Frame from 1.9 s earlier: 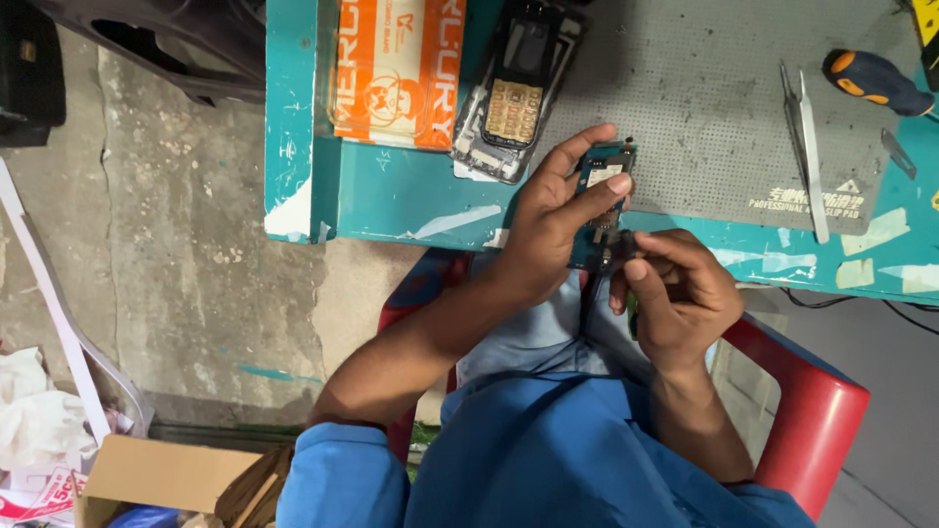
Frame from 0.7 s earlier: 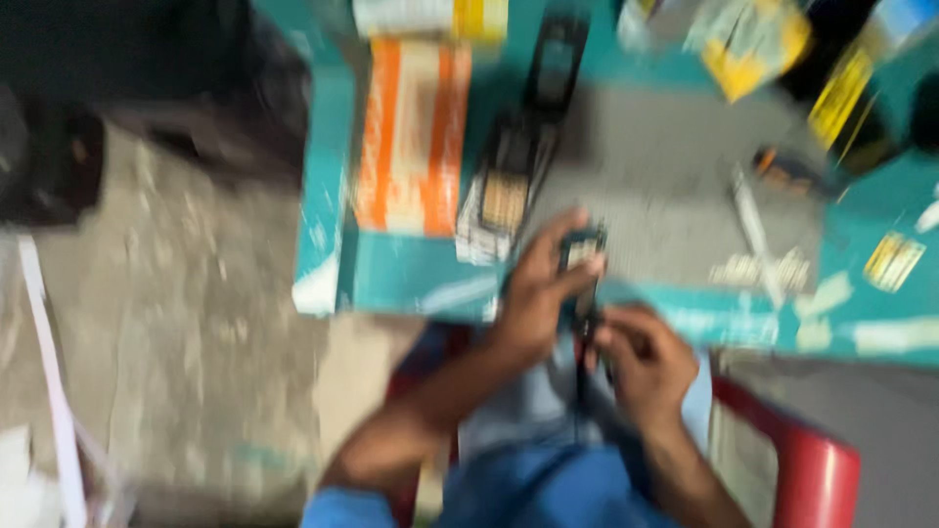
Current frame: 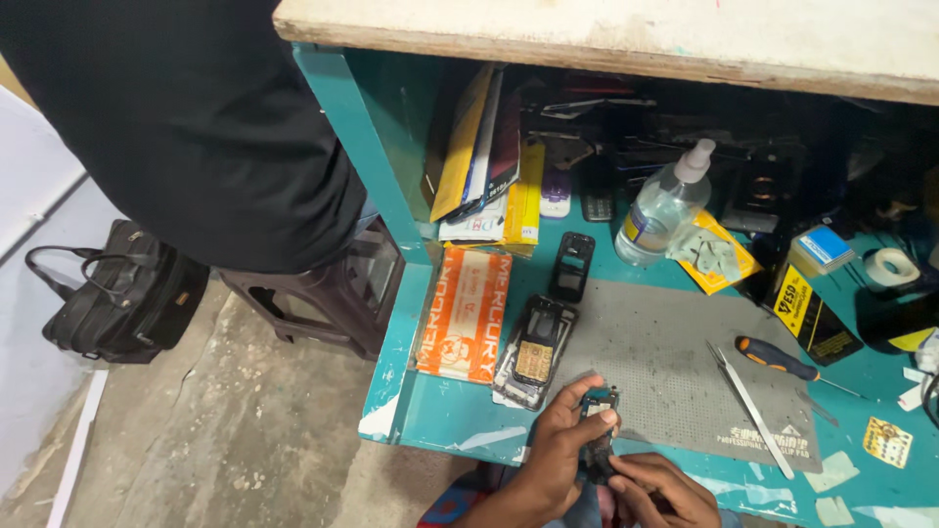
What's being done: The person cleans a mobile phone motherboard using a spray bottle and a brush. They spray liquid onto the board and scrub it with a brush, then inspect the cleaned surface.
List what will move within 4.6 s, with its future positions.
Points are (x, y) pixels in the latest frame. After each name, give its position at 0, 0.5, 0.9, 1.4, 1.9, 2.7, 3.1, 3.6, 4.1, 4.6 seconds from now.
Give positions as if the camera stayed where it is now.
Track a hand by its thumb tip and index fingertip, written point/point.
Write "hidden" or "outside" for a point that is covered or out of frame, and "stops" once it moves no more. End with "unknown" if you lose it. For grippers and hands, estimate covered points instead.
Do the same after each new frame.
blue phone motherboard: (597, 430) (594, 426) (594, 427) (593, 411) (590, 377) (612, 373) (611, 364) (606, 379) (609, 383) (612, 387)
black and green toothbrush: (628, 491) (631, 482) (629, 483) (648, 474) (669, 464) (696, 436) (683, 432) (682, 458) (684, 466) (699, 461)
left hand: (610, 416)/(603, 381) (605, 412)/(599, 379) (606, 413)/(599, 380) (606, 403)/(591, 361) (585, 378)/(571, 335) (611, 394)/(625, 368) (608, 391)/(619, 367) (604, 391)/(623, 374) (600, 394)/(622, 380) (601, 395)/(624, 382)
right hand: (616, 479)/(616, 458) (621, 473)/(619, 451) (619, 473)/(617, 455) (658, 476)/(656, 481) (676, 439)/(672, 420) (692, 434)/(697, 396) (654, 416)/(662, 403) (646, 430)/(639, 412) (641, 441)/(633, 421) (652, 437)/(642, 422)

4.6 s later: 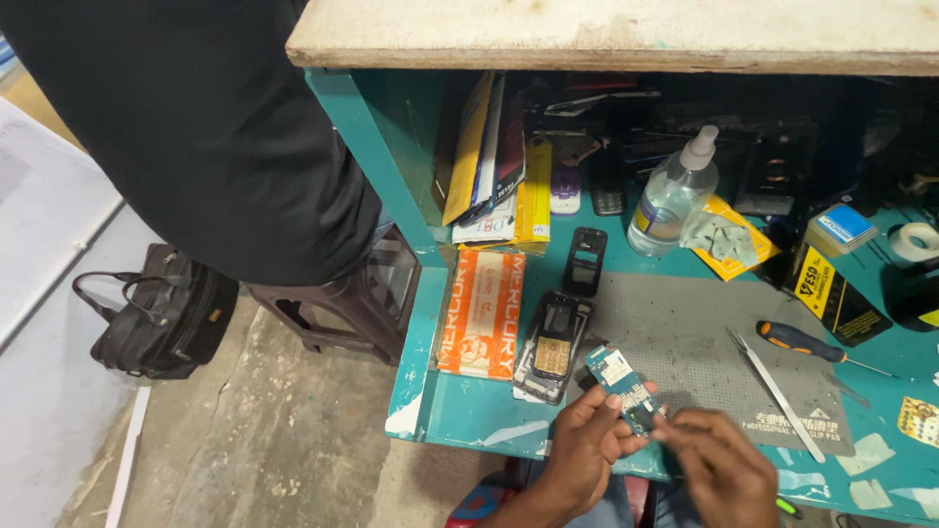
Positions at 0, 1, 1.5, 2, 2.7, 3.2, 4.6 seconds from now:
blue phone motherboard: (624, 389) (628, 390) (630, 400) (643, 407) (621, 382) (630, 382) (628, 387)
black and green toothbrush: (716, 462) (718, 454) (724, 441) (732, 421) (733, 413) (717, 399) (707, 393)
right hand: (667, 439)/(656, 424) (672, 435)/(658, 419) (680, 445)/(657, 424) (683, 437)/(664, 421) (701, 409)/(706, 388) (677, 398)/(681, 377) (675, 400)/(666, 385)

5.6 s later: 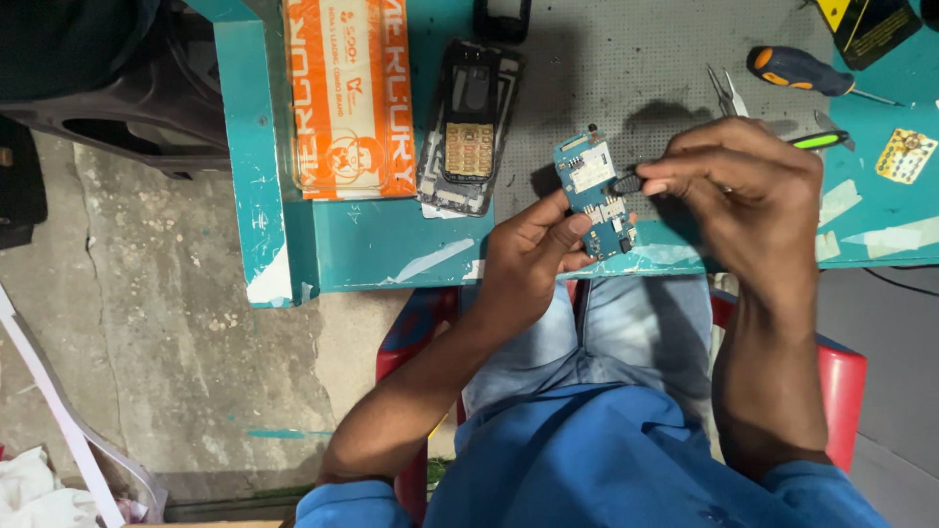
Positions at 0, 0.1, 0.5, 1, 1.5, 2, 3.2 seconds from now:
blue phone motherboard: (596, 197) (594, 198) (600, 197) (599, 195) (600, 192) (602, 197) (540, 195)
black and green toothbrush: (731, 160) (718, 167) (729, 166) (721, 175) (706, 166) (734, 164) (760, 221)
left hand: (580, 220)/(597, 193) (580, 220)/(596, 191) (585, 223)/(602, 193) (581, 225)/(602, 191) (585, 227)/(599, 183) (588, 230)/(605, 188) (483, 168)/(592, 162)
right hand: (647, 183)/(639, 169) (643, 190)/(635, 174) (654, 189)/(638, 188) (651, 199)/(630, 185) (637, 198)/(622, 190) (667, 185)/(652, 165) (707, 222)/(727, 205)

